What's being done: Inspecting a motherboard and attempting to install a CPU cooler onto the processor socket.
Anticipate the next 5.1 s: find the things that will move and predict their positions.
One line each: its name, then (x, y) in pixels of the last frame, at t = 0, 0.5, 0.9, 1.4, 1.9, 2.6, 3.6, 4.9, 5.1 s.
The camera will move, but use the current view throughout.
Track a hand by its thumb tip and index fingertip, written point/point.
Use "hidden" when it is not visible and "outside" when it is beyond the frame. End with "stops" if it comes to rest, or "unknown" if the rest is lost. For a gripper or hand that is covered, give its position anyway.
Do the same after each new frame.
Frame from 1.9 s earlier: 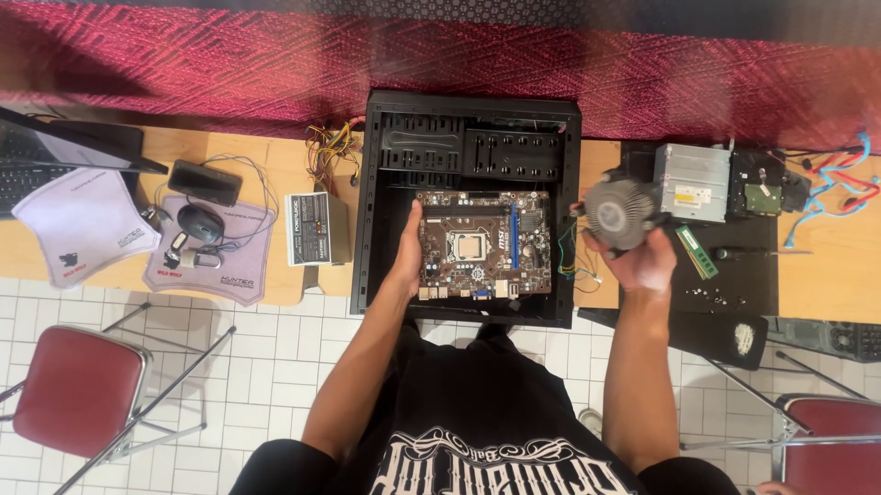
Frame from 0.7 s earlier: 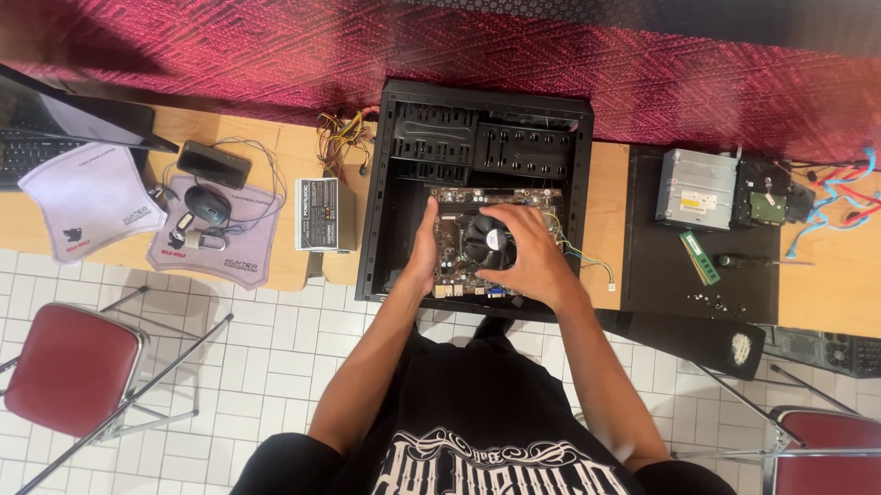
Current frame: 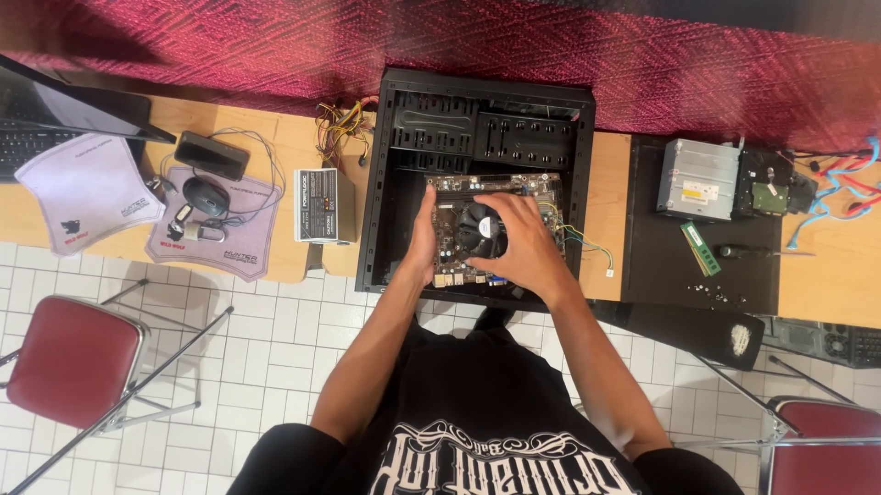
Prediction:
left hand: (431, 180)/(431, 187) (429, 174)/(437, 188) (442, 183)/(461, 199) (464, 188)/(451, 206) (452, 222)/(437, 224) (446, 211)/(434, 217) (456, 195)/(419, 219) (454, 205)/(432, 218) (449, 205)/(433, 217)
right hand: (474, 264)/(476, 198) (475, 261)/(467, 218) (474, 265)/(464, 222) (475, 265)/(465, 208) (509, 260)/(511, 194) (529, 246)/(528, 238) (512, 237)/(513, 228) (515, 253)/(512, 239) (510, 250)/(517, 233)

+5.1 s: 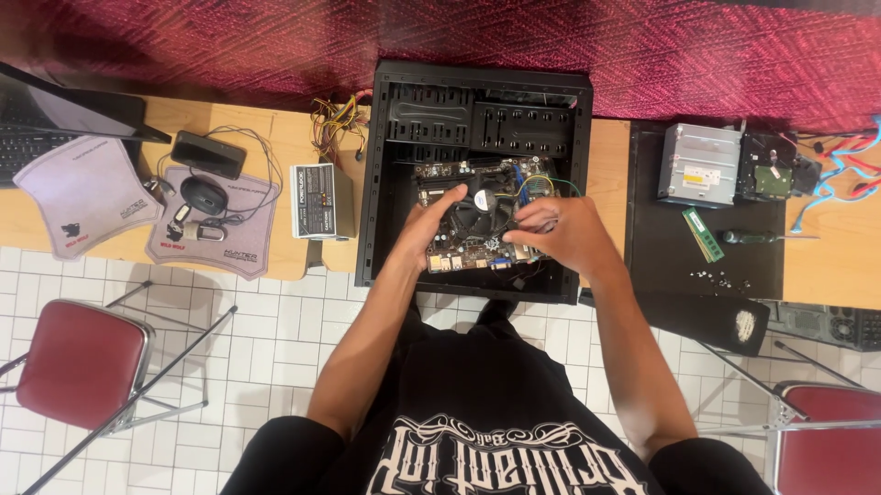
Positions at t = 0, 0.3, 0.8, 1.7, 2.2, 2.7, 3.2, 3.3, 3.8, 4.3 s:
brown motherboard: (485, 216) (483, 215) (486, 216) (488, 218) (488, 219) (486, 223) (487, 223) (487, 225) (488, 231) (489, 234)
CPU cooler with black fan: (483, 205) (482, 206) (484, 207) (487, 209) (489, 210) (487, 212) (486, 214) (487, 214) (490, 224) (489, 227)
left hand: (447, 197)/(431, 210) (445, 196)/(427, 212) (454, 196)/(430, 210) (457, 198)/(435, 214) (461, 199)/(432, 215) (465, 201)/(423, 218) (454, 205)/(432, 217) (451, 208)/(434, 218) (477, 209)/(430, 221) (473, 213)/(430, 221)
right hand: (508, 240)/(515, 222) (510, 234)/(513, 223) (506, 233)/(514, 221) (511, 233)/(518, 227) (514, 232)/(520, 222) (514, 235)/(518, 226) (511, 238)/(523, 231) (514, 241)/(523, 233) (514, 261)/(520, 248) (510, 262)/(521, 246)

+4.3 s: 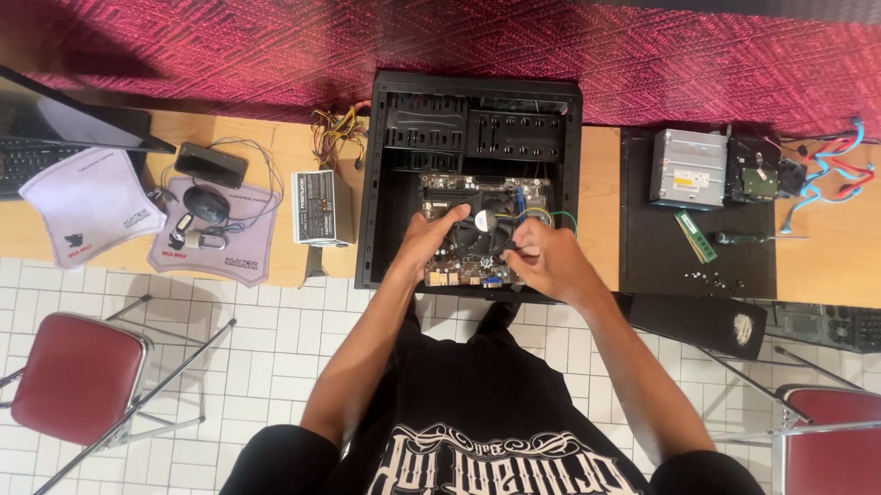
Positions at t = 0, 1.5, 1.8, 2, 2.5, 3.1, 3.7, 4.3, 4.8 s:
brown motherboard: (485, 232) (489, 277) (489, 279) (489, 282) (485, 279) (483, 218) (476, 225) (464, 224) (463, 222)
CPU cooler with black fan: (485, 226) (489, 270) (492, 273) (493, 279) (488, 275) (471, 217) (474, 229) (485, 222) (568, 220)
left hand: (469, 210)/(428, 222) (457, 259)/(450, 250) (483, 266)/(480, 253) (478, 273)/(476, 261) (490, 261)/(482, 256) (436, 208)/(424, 215) (460, 216)/(444, 211) (427, 198)/(429, 227) (434, 191)/(424, 215)
right hand: (506, 259)/(516, 244) (512, 249)/(504, 247) (481, 251)/(483, 245) (475, 261)/(486, 259) (481, 262)/(492, 265) (496, 245)/(503, 223) (470, 255)/(492, 240) (480, 221)/(499, 213) (591, 214)/(576, 200)

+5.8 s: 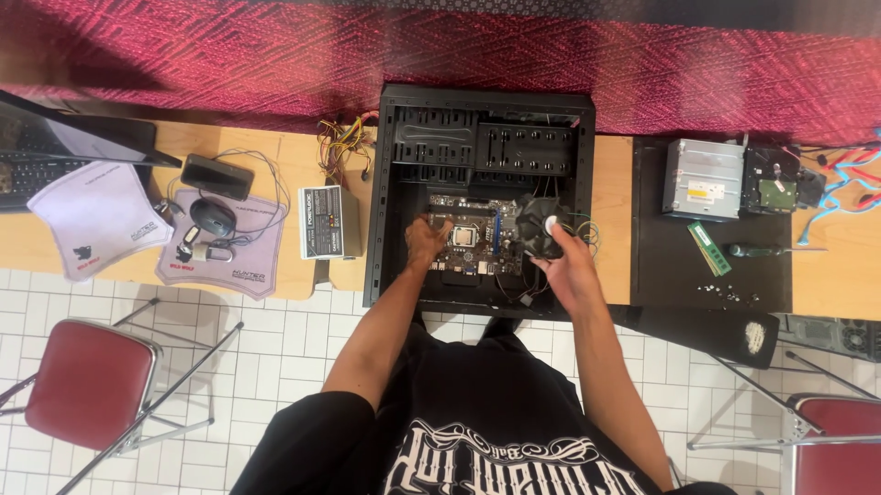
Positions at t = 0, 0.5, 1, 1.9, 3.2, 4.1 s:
CPU cooler with black fan: (542, 228) (528, 228) (491, 230) (492, 231) (500, 236) (493, 230)
left hand: (455, 223)/(437, 223) (470, 210)/(462, 211) (500, 231)/(476, 209) (511, 233)/(473, 215) (511, 218)/(500, 229) (519, 230)/(475, 214)
right hand: (554, 224)/(545, 222) (540, 222)/(542, 222) (522, 245)/(521, 235) (514, 254)/(528, 235) (537, 246)/(534, 239) (521, 244)/(524, 236)

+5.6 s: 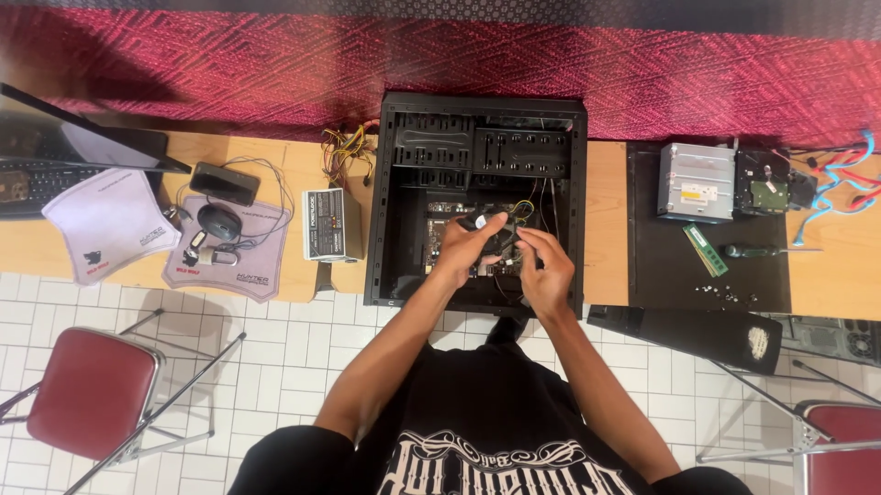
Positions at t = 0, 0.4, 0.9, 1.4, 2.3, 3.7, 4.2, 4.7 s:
left hand: (511, 213)/(496, 223) (514, 210)/(482, 219) (498, 201)/(485, 214) (505, 210)/(481, 210) (520, 227)/(475, 199) (522, 234)/(482, 208) (476, 211)/(473, 214) (494, 222)/(476, 214)
right hand: (520, 239)/(516, 233) (518, 242)/(523, 237) (537, 229)/(526, 229) (535, 241)/(528, 238) (512, 233)/(516, 227) (518, 250)/(520, 244) (497, 249)/(506, 234) (496, 254)/(505, 245)

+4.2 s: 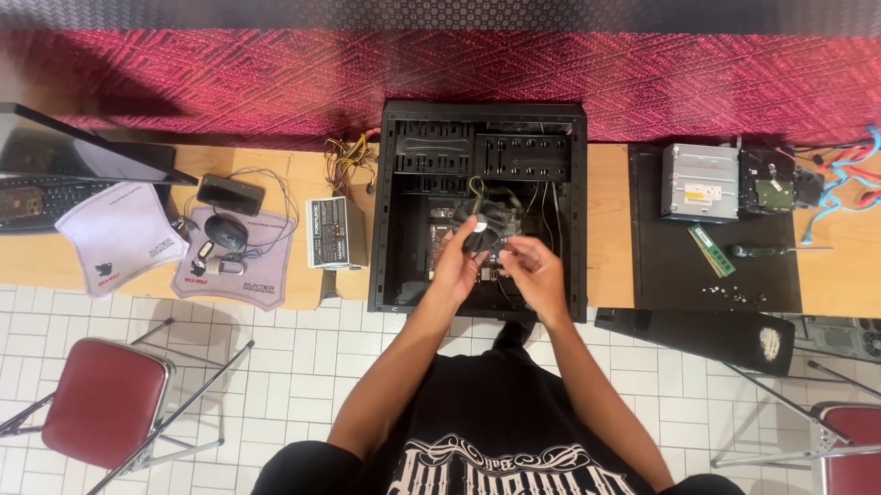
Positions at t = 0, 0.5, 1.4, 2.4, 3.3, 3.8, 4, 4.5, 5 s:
CPU cooler with black fan: (487, 227) (488, 231) (490, 245) (485, 246) (480, 252) (486, 251) stops
left hand: (477, 217)/(474, 220) (495, 227)/(476, 219) (496, 271)/(486, 237) (500, 263)/(489, 231) (498, 254)/(474, 237) (517, 268)/(492, 236) (510, 255)/(488, 236) (511, 263)/(491, 240) (511, 257)/(491, 242)
right hand: (498, 254)/(507, 239) (497, 259)/(506, 250) (528, 247)/(525, 230) (517, 239)/(518, 235) (502, 242)/(504, 247) (508, 238)/(512, 240) (507, 237)/(509, 241) stops

